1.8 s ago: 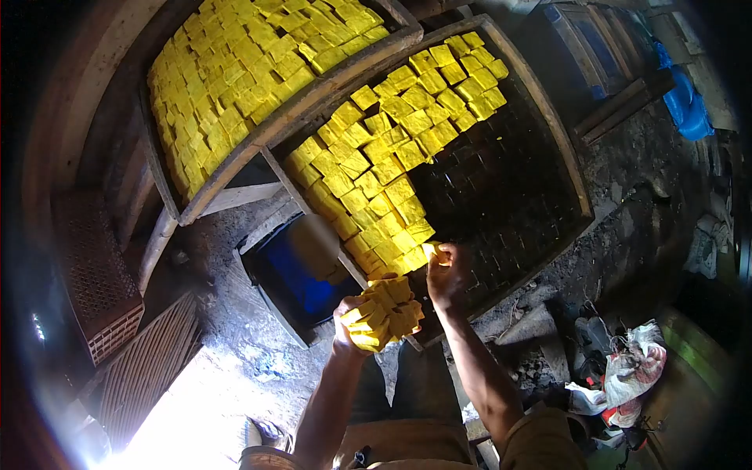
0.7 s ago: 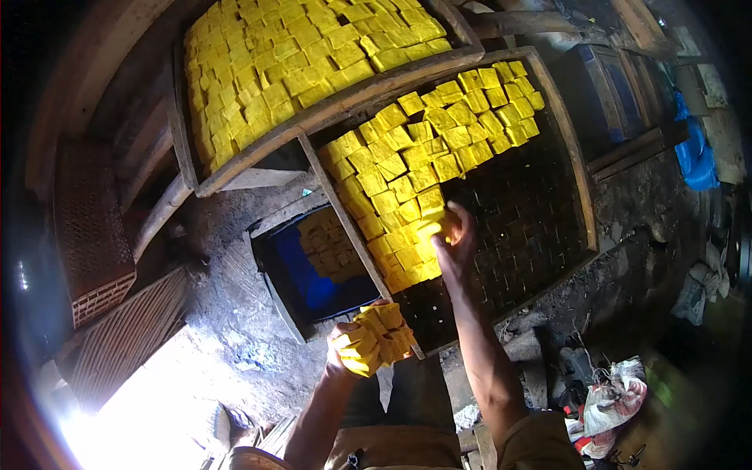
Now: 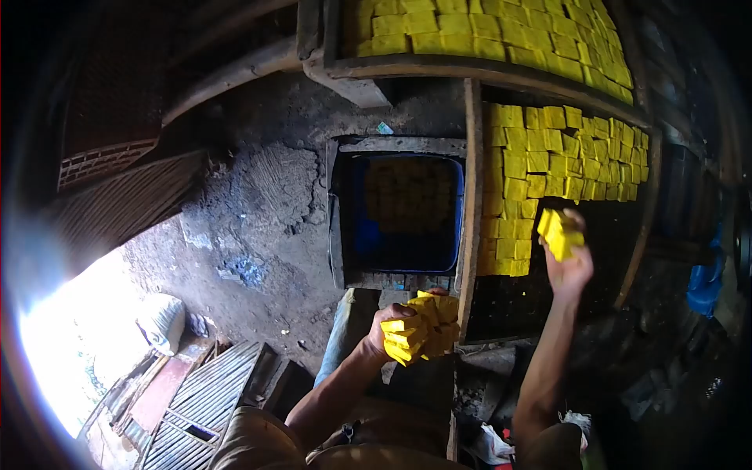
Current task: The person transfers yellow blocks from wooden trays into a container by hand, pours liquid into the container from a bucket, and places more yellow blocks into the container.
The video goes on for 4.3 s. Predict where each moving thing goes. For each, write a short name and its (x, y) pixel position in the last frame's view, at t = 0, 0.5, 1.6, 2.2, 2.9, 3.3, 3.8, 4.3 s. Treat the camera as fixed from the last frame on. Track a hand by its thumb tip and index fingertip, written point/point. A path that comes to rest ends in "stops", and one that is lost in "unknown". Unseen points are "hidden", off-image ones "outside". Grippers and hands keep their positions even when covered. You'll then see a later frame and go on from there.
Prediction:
bunch of yellow blocks: (419, 327) (338, 284) (365, 261) (361, 256) (380, 249) (359, 268) (357, 267) (381, 246)
handful of yellow blocks: (559, 233) (414, 186) hidden hidden hidden hidden hidden hidden
left hand: (405, 310)/(436, 305) (322, 277)/(360, 261) (365, 242)/(385, 246) (347, 243)/(375, 236) (370, 229)/(392, 230) (353, 239)/(377, 238) (353, 256)/(372, 245) (364, 226)/(387, 223)
right hand: (571, 244)/(566, 210) (408, 193)/(410, 174) (362, 279)/(347, 246) (427, 201)/(423, 188) (390, 223)/(400, 209) (404, 221)/(412, 206) (422, 217)/(432, 202) (375, 252)/(381, 232)

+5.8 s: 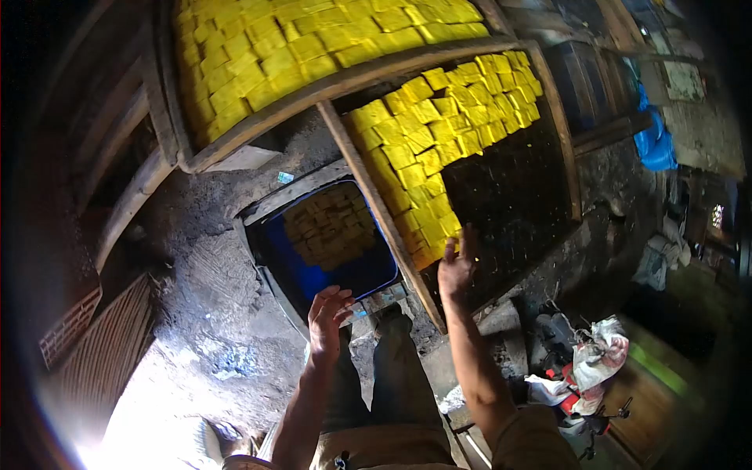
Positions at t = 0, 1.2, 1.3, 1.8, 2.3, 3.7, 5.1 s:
bunch of yellow blocks: hidden (439, 213) (440, 210) (390, 242) (391, 273) (361, 295) (367, 259)
handful of yellow blocks: hidden hidden hidden hidden hidden (440, 236) (401, 269)
left hand: (330, 299)/(336, 288) (388, 262)/(389, 245) (391, 253)/(394, 236) (374, 223)/(387, 212) (377, 264)/(392, 231) (345, 288)/(357, 261) (341, 259)/(367, 237)
right hand: (455, 240)/(466, 226) (430, 217)/(449, 191) (433, 215)/(447, 191) (436, 190)/(444, 178) (441, 255)/(439, 241) (434, 238)/(445, 221) (398, 283)/(405, 240)

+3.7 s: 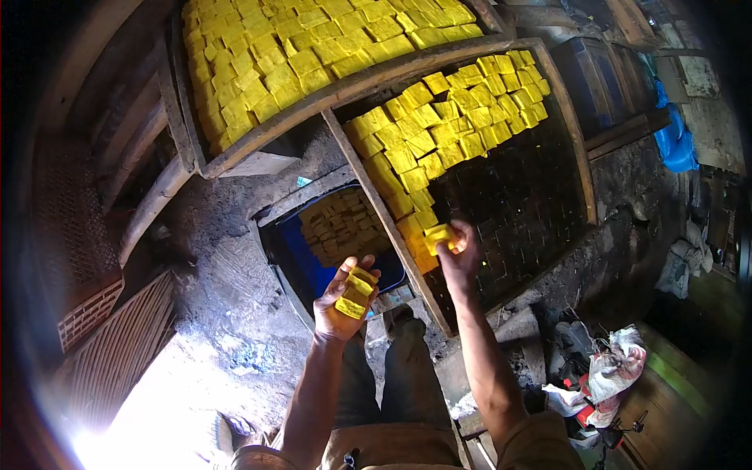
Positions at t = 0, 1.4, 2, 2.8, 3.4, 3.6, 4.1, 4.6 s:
bunch of yellow blocks: (356, 293) (364, 259) (344, 299) (336, 308) (344, 314) (339, 319) (374, 359) (333, 351)
handful of yellow blocks: (441, 239) (394, 269) hidden hidden hidden hidden hidden hidden
handful of yellow blocks: hidden hidden (401, 203) (418, 227) (421, 250) (436, 261) (439, 288) (411, 275)
left hand: (340, 286)/(354, 260) (339, 259)/(365, 238) (311, 293)/(336, 271) (301, 308)/(324, 279) (309, 312)/(331, 282) (306, 318)/(328, 289) (346, 350)/(368, 332) (310, 347)/(329, 325)
right hand: (434, 241)/(446, 223) (391, 283)/(397, 242) (396, 212)/(405, 201) (422, 234)/(411, 215) (424, 260)/(414, 239) (437, 271)/(422, 248) (448, 300)/(430, 280) (409, 292)/(407, 257)

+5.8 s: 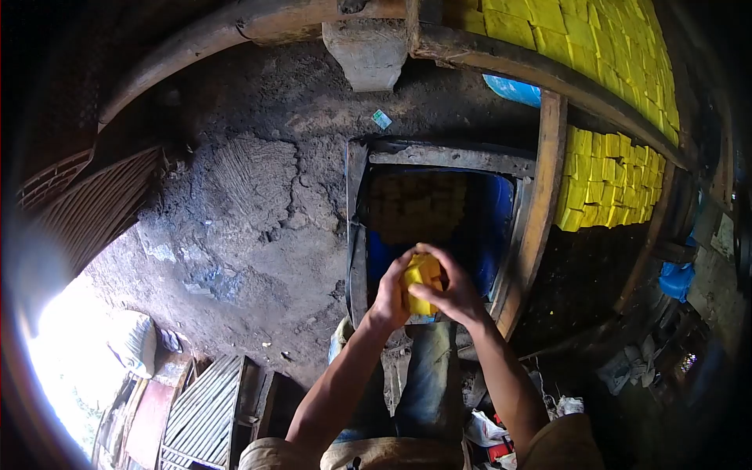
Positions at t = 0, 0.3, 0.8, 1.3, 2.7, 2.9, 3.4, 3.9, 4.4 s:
bunch of yellow blocks: (422, 283) (409, 273) (405, 278) (428, 228) hidden hidden hidden hidden hidden
left hand: (402, 255)/(426, 253) (399, 251)/(415, 253) (403, 274)/(411, 263) (417, 221)/(429, 216) (442, 205)/(430, 187) (449, 222)/(441, 209) (394, 317)/(397, 301) (477, 300)/(467, 278) (530, 404)/(520, 396)
right hand: (420, 276)/(425, 243) (418, 207)/(425, 191) (404, 200)/(412, 187) (430, 229)/(426, 208) (415, 188)/(421, 174) (425, 199)/(433, 186) (530, 350)/(533, 342) (573, 363)/(573, 361) (531, 296)/(529, 289)

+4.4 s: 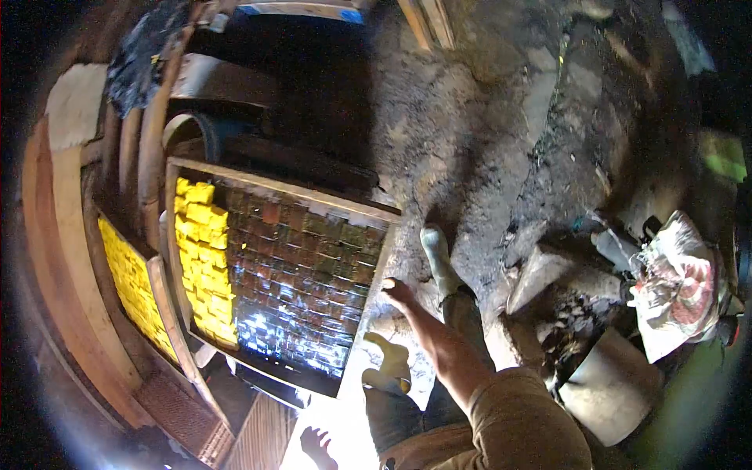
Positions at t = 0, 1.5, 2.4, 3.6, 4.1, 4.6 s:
yellow bucket with red handle: hidden (414, 372) (331, 446) (318, 425) stops
left hand: (312, 430)/(309, 425) (313, 433)/(316, 426) (275, 395)/(282, 393) (262, 353)/(270, 346) stops
right hand: (379, 290)/(382, 280) (438, 396)/(443, 388) outside (325, 459)/(328, 451) stops

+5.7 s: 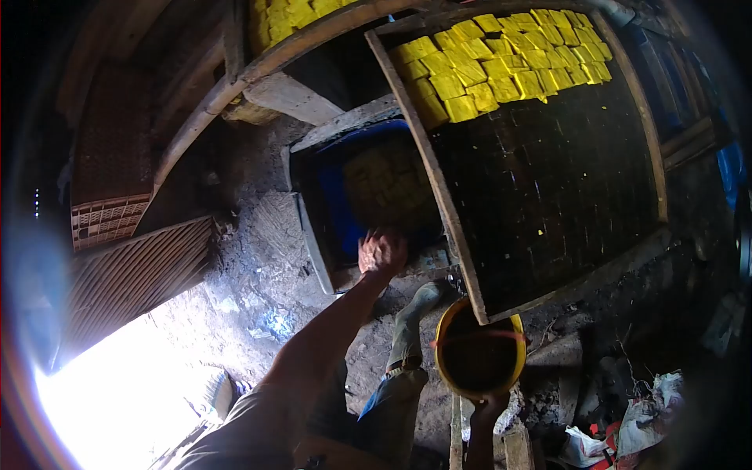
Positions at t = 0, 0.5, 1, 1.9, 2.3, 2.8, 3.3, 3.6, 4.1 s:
handful of yellow blocks: hidden hidden hidden (603, 55) (589, 35) (579, 18) (594, 33) (583, 67) (578, 81)
handful of yellow blocks: hidden hidden hidden hidden hidden hidden hidden (598, 69) (590, 52)
left hand: (401, 239)/(396, 236) (398, 238)/(394, 235) (398, 244)/(394, 243) (358, 218)/(360, 212) (517, 88)/(509, 92) (580, 41)/(577, 42) (568, 5)/(573, 11) (566, 44)/(571, 49) (558, 65)/(567, 65)
right hand: (485, 392)/(498, 380) (508, 314)/(515, 301) (532, 304)/(532, 301) (600, 51)/(609, 50) (588, 37)/(594, 36) (579, 19)/(586, 16) (610, 25)/(604, 20) (602, 72)/(607, 63) (592, 49)/(599, 45)

